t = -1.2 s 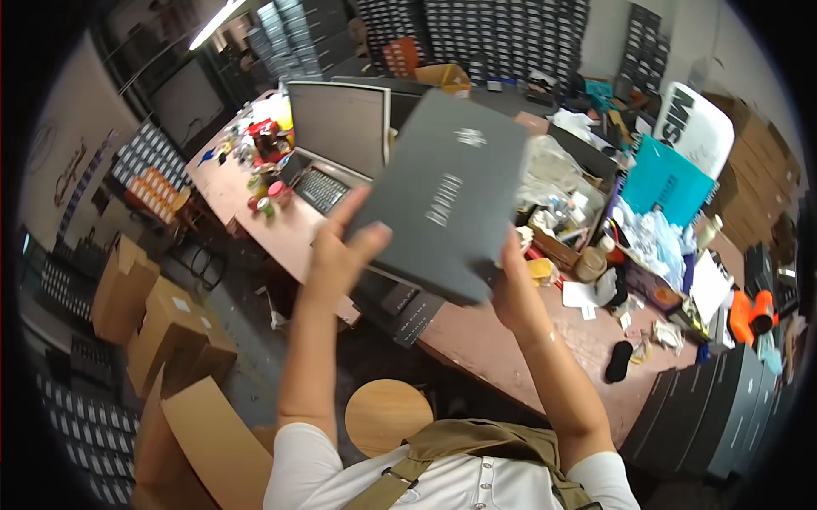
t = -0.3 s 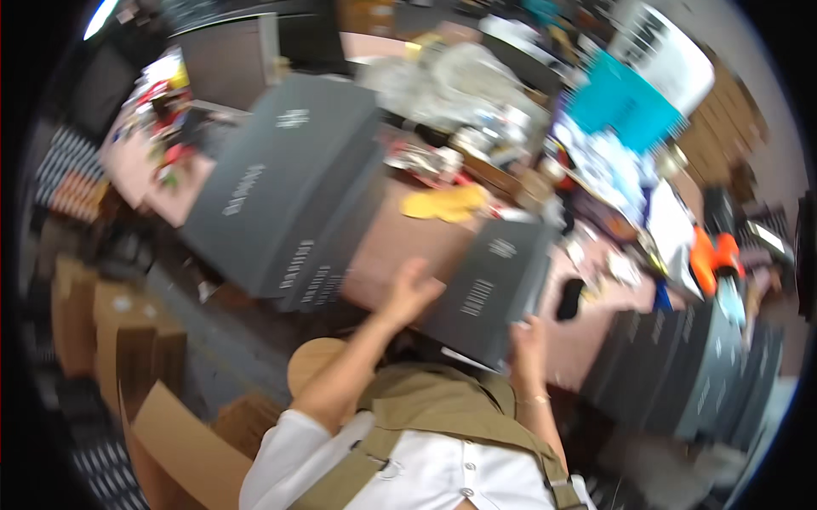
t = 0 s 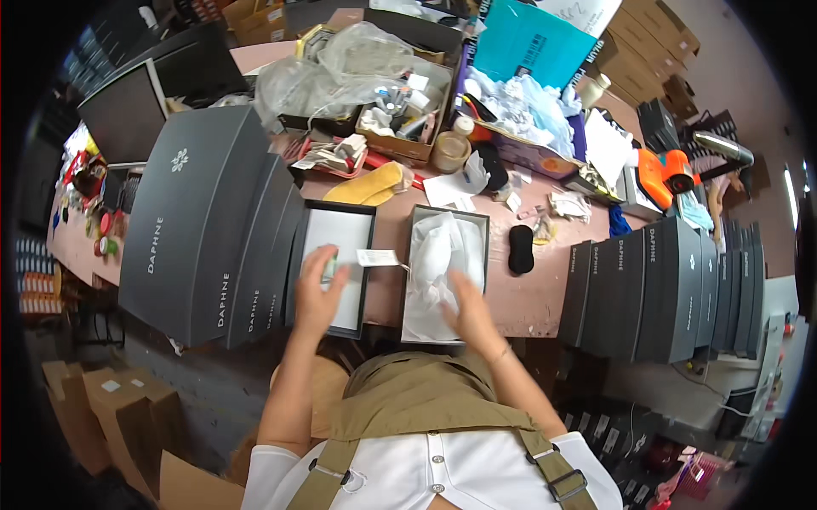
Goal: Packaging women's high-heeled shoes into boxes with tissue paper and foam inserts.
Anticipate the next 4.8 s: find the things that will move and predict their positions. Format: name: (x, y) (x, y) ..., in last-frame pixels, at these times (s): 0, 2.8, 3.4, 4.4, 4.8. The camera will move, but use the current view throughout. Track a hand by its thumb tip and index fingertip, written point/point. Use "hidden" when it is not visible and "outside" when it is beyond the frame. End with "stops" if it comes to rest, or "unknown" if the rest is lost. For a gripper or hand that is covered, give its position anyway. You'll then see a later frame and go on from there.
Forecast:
white shoe dust bag: (431, 268) (368, 272) (332, 252) stops
silver high-heeled shoe: hidden (498, 302) (407, 303) (403, 300) (397, 292)
white foam insert: hidden hidden hidden (424, 304) (461, 254)
left hand: (352, 273)/(343, 254) (294, 266)/(303, 264) (368, 286)/(421, 289) (402, 314)/(389, 292) (387, 308)/(404, 296)
right hand: (448, 302)/(457, 271) (538, 277)/(520, 274) (455, 344)/(450, 329) (446, 309)/(443, 301) (421, 327)/(419, 294)

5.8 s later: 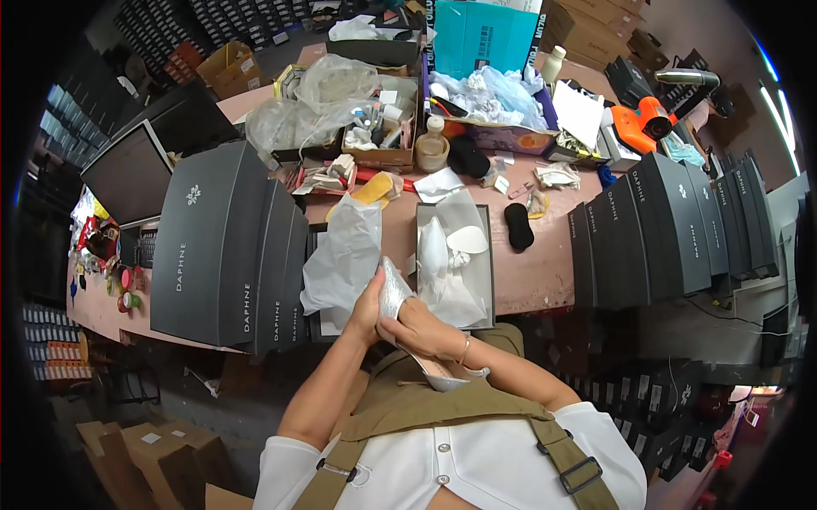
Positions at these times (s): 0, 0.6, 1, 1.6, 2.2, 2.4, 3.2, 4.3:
silver high-heeled shoe: (411, 325) (411, 291) (410, 283) (426, 268) (391, 292) (383, 282) (488, 323) (496, 319)
brown rubber cleaning block: hidden hidden hidden hidden hidden hidden (528, 282) (531, 301)
left hand: (377, 267)/(399, 271) (399, 294)/(401, 290) (409, 282)/(403, 284) (425, 278)/(412, 269) (385, 289)/(385, 289) (374, 279)/(375, 280) (479, 333)/(482, 312) (493, 325)/(492, 301)
right hand: (385, 322)/(385, 316) (433, 294)/(416, 290) (421, 206)/(414, 200) (315, 169)/(312, 168) (299, 183)/(297, 179) (331, 168)/(328, 150) (528, 291)/(525, 279) (525, 311)/(524, 299)

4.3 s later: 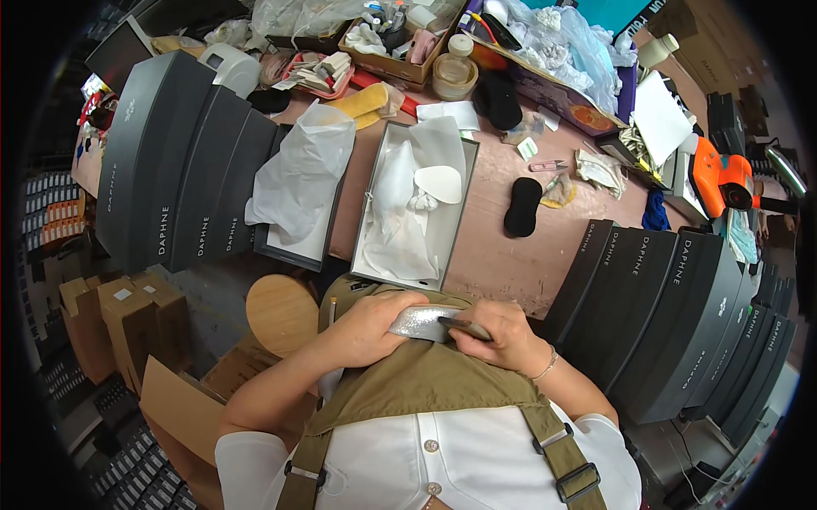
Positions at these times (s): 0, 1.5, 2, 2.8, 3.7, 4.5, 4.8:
brown rubber cleaning block: (467, 328) (469, 337) (455, 335) (483, 329) (482, 314) (458, 329) (496, 308)
right hand: (455, 335)/(460, 321) (461, 344)/(459, 324) (459, 342)/(457, 324) (470, 339)/(468, 324) (471, 326)/(474, 310) (467, 334)/(466, 321) (480, 325)/(489, 310)

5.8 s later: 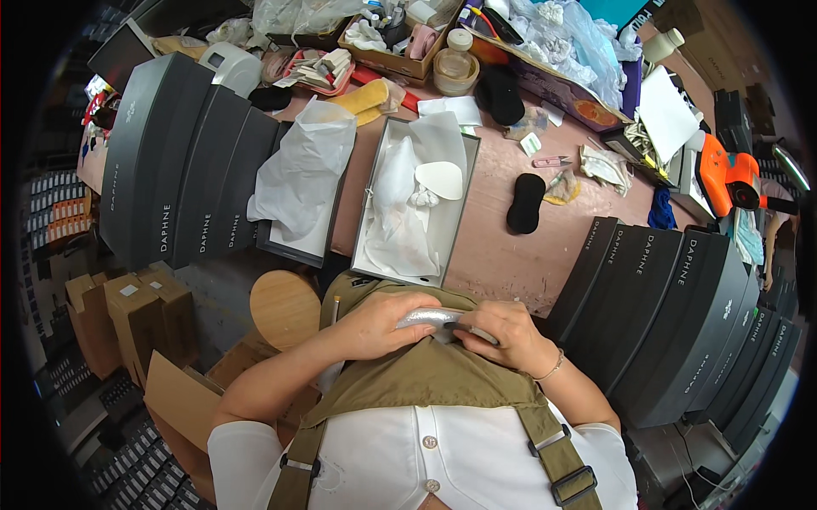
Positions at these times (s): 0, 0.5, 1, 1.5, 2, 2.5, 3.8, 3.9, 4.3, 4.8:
silver high-heeled shoe: (424, 320) (417, 321) (420, 321) (429, 323) (421, 322) (421, 319) (432, 329) (434, 330) (411, 291) (441, 189)
brown rubber cleaning block: (476, 331) (445, 318) (466, 326) (481, 299) (464, 320) (461, 323) (469, 287) (468, 288) (509, 220) (456, 226)
left hand: (428, 331)/(436, 306) (431, 333)/(438, 307) (429, 335)/(437, 303) (433, 334)/(440, 303) (434, 336)/(440, 305) (435, 340)/(441, 307) (434, 342)/(436, 309) (439, 338)/(436, 310) (415, 270)/(424, 263) (404, 160)/(423, 136)
right hand: (457, 339)/(456, 322) (440, 329)/(439, 315) (449, 331)/(447, 315) (464, 312)/(476, 304) (449, 328)/(451, 315) (448, 331)/(452, 318) (454, 303)/(457, 303) (454, 303)/(457, 303) (498, 226)/(488, 225) (436, 240)/(431, 209)

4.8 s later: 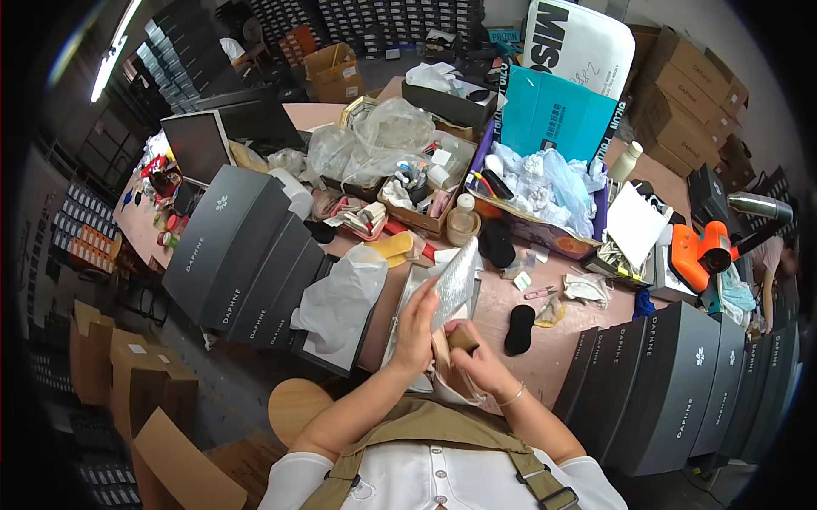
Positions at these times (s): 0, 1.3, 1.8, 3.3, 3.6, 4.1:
silver high-heeled shoe: (452, 312) (458, 338) (421, 308) (450, 326) (434, 331) (433, 338)
brown rubber cleaning block: (462, 339) (486, 347) (538, 299) (532, 272) (503, 269) (508, 284)
left hand: (429, 290)/(441, 276) (456, 365)/(455, 331) (427, 324)/(410, 300) (404, 320)/(422, 311) (378, 331)/(401, 327) (367, 326)/(399, 329)
right hand: (448, 348)/(445, 328) (476, 375)/(470, 348) (521, 293)/(517, 275) (512, 279)/(513, 264) (484, 268)/(480, 260) (492, 282)/(489, 274)

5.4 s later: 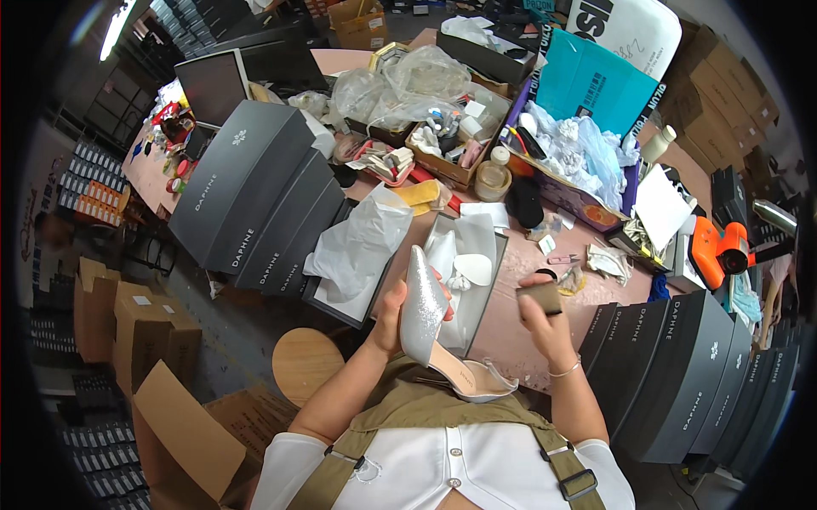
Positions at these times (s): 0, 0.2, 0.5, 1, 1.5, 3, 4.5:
silver high-heeled shoe: (431, 331) (439, 333) (442, 335) (450, 338) (448, 336) (465, 283) (541, 336)
brown rubber cleaning block: (540, 300) (508, 317) (474, 357) (495, 336) (488, 285) (537, 237) hidden
left hand: (394, 281)/(436, 279) (412, 294)/(447, 287) (432, 307)/(459, 287) (425, 285)/(464, 288) (417, 282)/(458, 297) (463, 302)/(465, 296) (407, 267)/(416, 267)
right hand: (522, 297)/(523, 288) (479, 324)/(489, 307) (462, 351)/(462, 339) (483, 332)/(474, 315) (493, 282)/(485, 273) (530, 230)/(517, 230) (569, 400)/(574, 386)

